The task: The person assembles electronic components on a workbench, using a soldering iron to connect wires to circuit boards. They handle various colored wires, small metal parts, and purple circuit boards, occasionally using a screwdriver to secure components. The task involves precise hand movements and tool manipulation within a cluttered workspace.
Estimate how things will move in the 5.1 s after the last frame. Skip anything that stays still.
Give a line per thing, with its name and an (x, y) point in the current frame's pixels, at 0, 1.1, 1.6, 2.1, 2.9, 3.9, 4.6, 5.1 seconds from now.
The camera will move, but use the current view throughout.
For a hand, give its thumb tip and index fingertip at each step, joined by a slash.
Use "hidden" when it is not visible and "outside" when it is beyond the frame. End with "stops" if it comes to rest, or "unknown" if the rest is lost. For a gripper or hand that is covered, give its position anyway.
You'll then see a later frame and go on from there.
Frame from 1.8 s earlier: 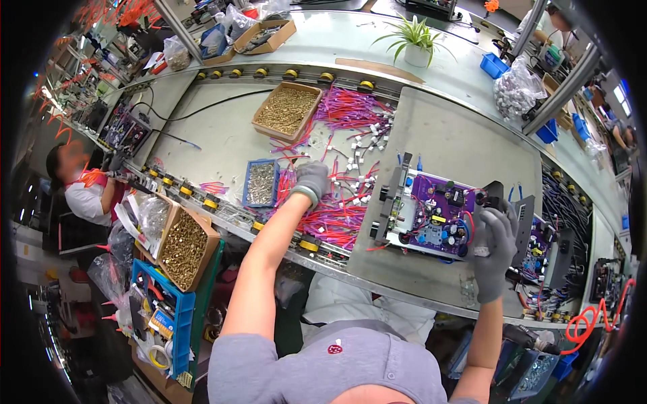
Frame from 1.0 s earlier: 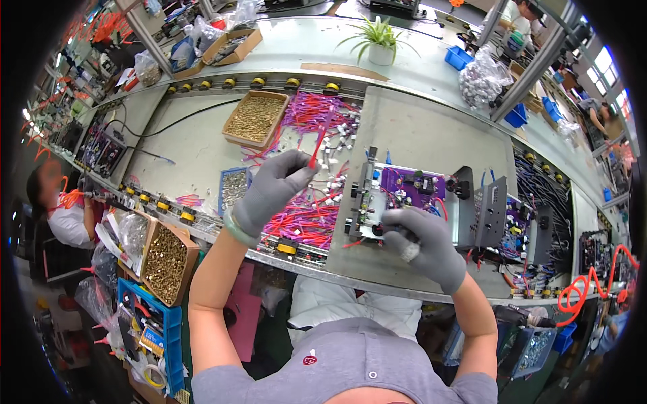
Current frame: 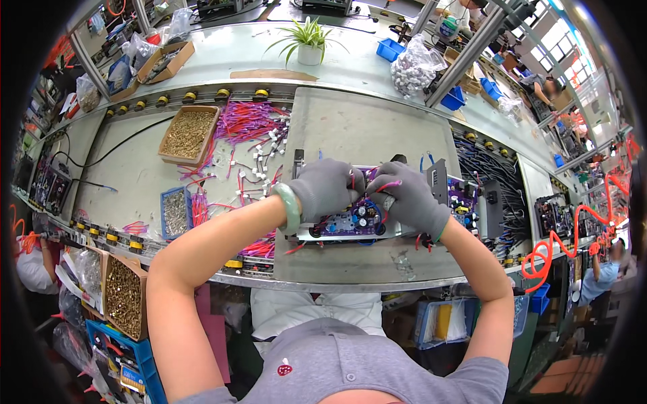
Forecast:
red jumper wire with purple terminal sleeves: (353, 180) (364, 190) (361, 182) (358, 170) (345, 169) hidden (388, 179) (391, 182)
red board lead with purple terminal sleeve: (384, 188) (384, 211) (381, 206) (377, 200) (373, 203) (381, 209) stops
left hand: (354, 196)/(356, 194) (356, 203)/(349, 199) (355, 200)/(347, 192) (360, 187)/(353, 184) (350, 187)/(345, 183) (396, 197)/(389, 189) (380, 184)/(374, 180) (373, 188)/(372, 182)
right hand: (378, 198)/(374, 193) (382, 206)/(377, 198) (372, 200)/(370, 196) (376, 185)/(377, 182) (371, 189)/(375, 184) (403, 179)/(405, 173) (401, 185)/(404, 162) (404, 187)/(403, 162)

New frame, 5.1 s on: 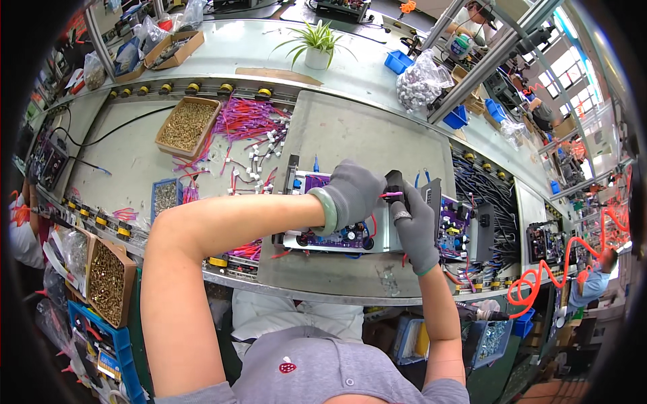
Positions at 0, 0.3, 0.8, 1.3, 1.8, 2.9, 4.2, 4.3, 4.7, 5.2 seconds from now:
metal chassis with purple circuit board: (342, 215) (343, 216) (335, 217) (331, 215) (331, 215) (332, 215) (329, 211) (329, 211) (229, 192) (217, 186)
metal chassis with purple circuit board: (457, 226) (457, 226) (457, 226) (457, 226) (457, 226) (457, 226) (442, 227) (436, 227) (372, 213) (367, 210)
red jumper wire with purple terminal sleeves: (384, 196) (383, 192) (372, 195) (370, 187) (368, 191) (363, 189) hidden hidden (238, 166) (238, 166)
red board lead with purple terminal sleeve: (374, 220) (370, 218) (362, 222) (358, 215) (358, 218) (355, 215) hidden hidden hidden hidden
thin red-black fan wire: hidden hidden hidden hidden hidden hidden hidden hidden (421, 175) (399, 162)
left hand: (366, 200)/(365, 194) (369, 200)/(364, 195) (369, 197)/(363, 196) (368, 192)/(360, 190) (366, 196)/(361, 192) (362, 190)/(357, 187) (431, 243)/(428, 208) (417, 246)/(421, 207) (317, 239)/(344, 188) (315, 240)/(339, 188)
right hand: (397, 203)/(399, 177) (396, 203)/(400, 179) (392, 204)/(394, 182) (390, 203)/(394, 182) (389, 202)/(394, 181) (387, 203)/(395, 183) (472, 222)/(481, 218) (463, 221)/(475, 219) (436, 176)/(428, 176) (401, 173)/(400, 155)

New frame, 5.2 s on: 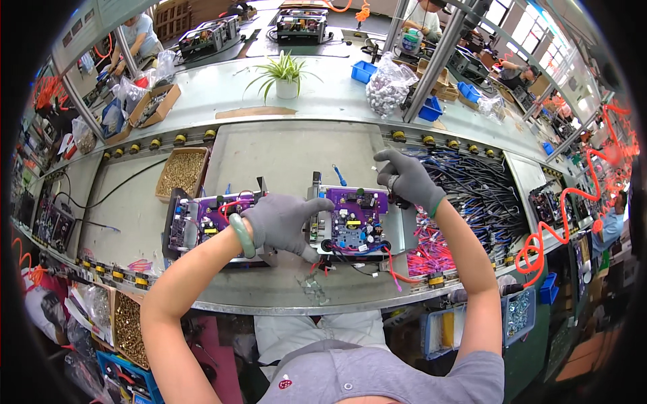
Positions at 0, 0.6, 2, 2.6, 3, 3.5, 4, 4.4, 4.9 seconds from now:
thin red-black fan wire: (377, 168) (370, 190) hidden hidden hidden hidden (383, 189) stops
left hand: (313, 256)/(326, 205) (314, 258)/(327, 208) (311, 255)/(326, 206) (314, 258)/(328, 206) (317, 257)/(332, 206) (301, 252)/(322, 209) (307, 251)/(324, 199) (334, 219)/(342, 186) (392, 210)/(390, 205)
right hand: (383, 178)/(378, 161) (376, 193)/(371, 190) (385, 191)/(380, 193) (381, 188)/(380, 184) (382, 192)/(380, 190) (385, 201)/(377, 194) (378, 251)/(369, 239) (391, 247)/(393, 246) (389, 217)/(392, 212)

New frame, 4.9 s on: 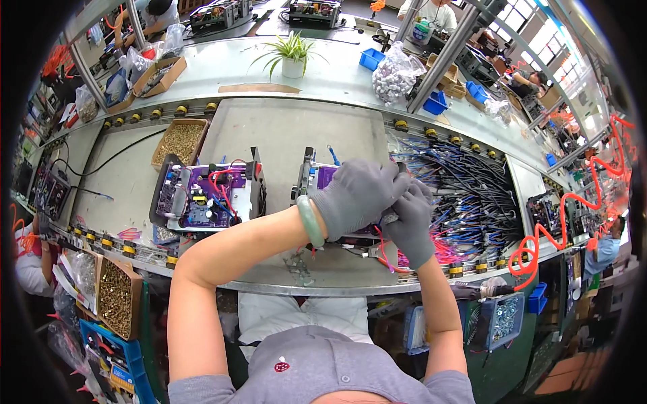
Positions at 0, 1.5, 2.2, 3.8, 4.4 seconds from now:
red board lead with purple terminal sleeve: (382, 245) (382, 245) (382, 245) (373, 212) (382, 219)
left hand: (386, 192)/(385, 187) (347, 258)/(344, 247) (347, 257)/(344, 248) (370, 223)/(361, 228) (357, 259)/(362, 232)
right hand: (383, 201)/(386, 196) (369, 207)/(374, 206) (375, 213)/(372, 209) (370, 227)/(374, 223) (379, 197)/(381, 197)

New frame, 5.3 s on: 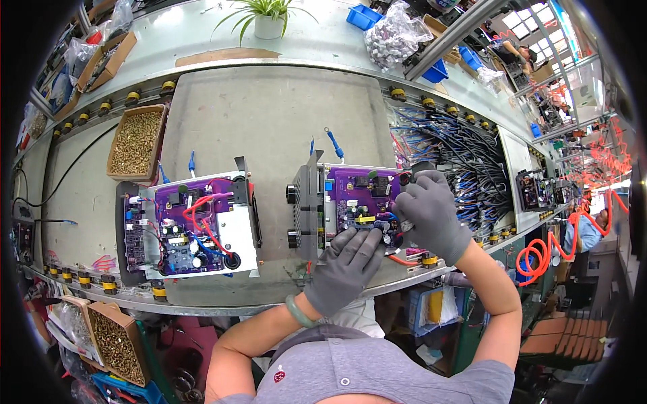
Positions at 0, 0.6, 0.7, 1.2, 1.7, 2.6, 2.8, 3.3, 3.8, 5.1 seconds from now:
black cable with white connector: hidden hidden hidden hidden (345, 258) (341, 236) (334, 229) (318, 211) (315, 211) hidden
left hand: (367, 264)/(378, 244) (364, 257)/(375, 240) (364, 258)/(374, 242) (352, 281)/(364, 270) (339, 261)/(353, 255) (344, 228)/(344, 215) (341, 227)/(349, 211) (337, 149)/(329, 141) (328, 148)/(320, 145) (322, 151)/(316, 145)
right hand: (399, 207)/(406, 208) (393, 203)/(397, 201) (392, 209)/(398, 206) (382, 210)/(387, 208) (384, 255)/(389, 236) (384, 244)/(397, 219) (364, 270)/(373, 243) (338, 267)/(334, 249) (321, 288)/(312, 280) (320, 238)/(317, 235)

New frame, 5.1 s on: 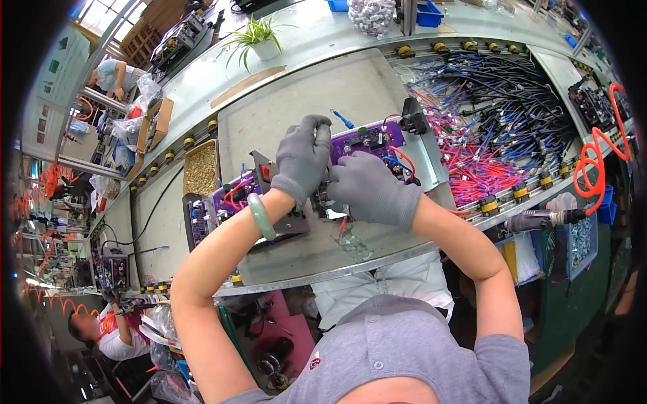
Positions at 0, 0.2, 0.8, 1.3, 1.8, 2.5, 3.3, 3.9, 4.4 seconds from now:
left hand: (321, 127)/(321, 125) (323, 128)/(323, 123) (317, 170)/(316, 143) (320, 150)/(313, 147) (315, 162)/(321, 161) (315, 163)/(317, 166) (316, 164)/(315, 158) (315, 151)/(298, 147) (319, 185)/(306, 186)
right hand: (343, 200)/(340, 197) (339, 199)/(339, 189) (332, 162)/(328, 161) (336, 165)/(332, 153) (345, 163)/(339, 159) (348, 164)/(346, 161) (350, 164)/(341, 159) (335, 155)/(333, 157) (329, 166)/(333, 166)

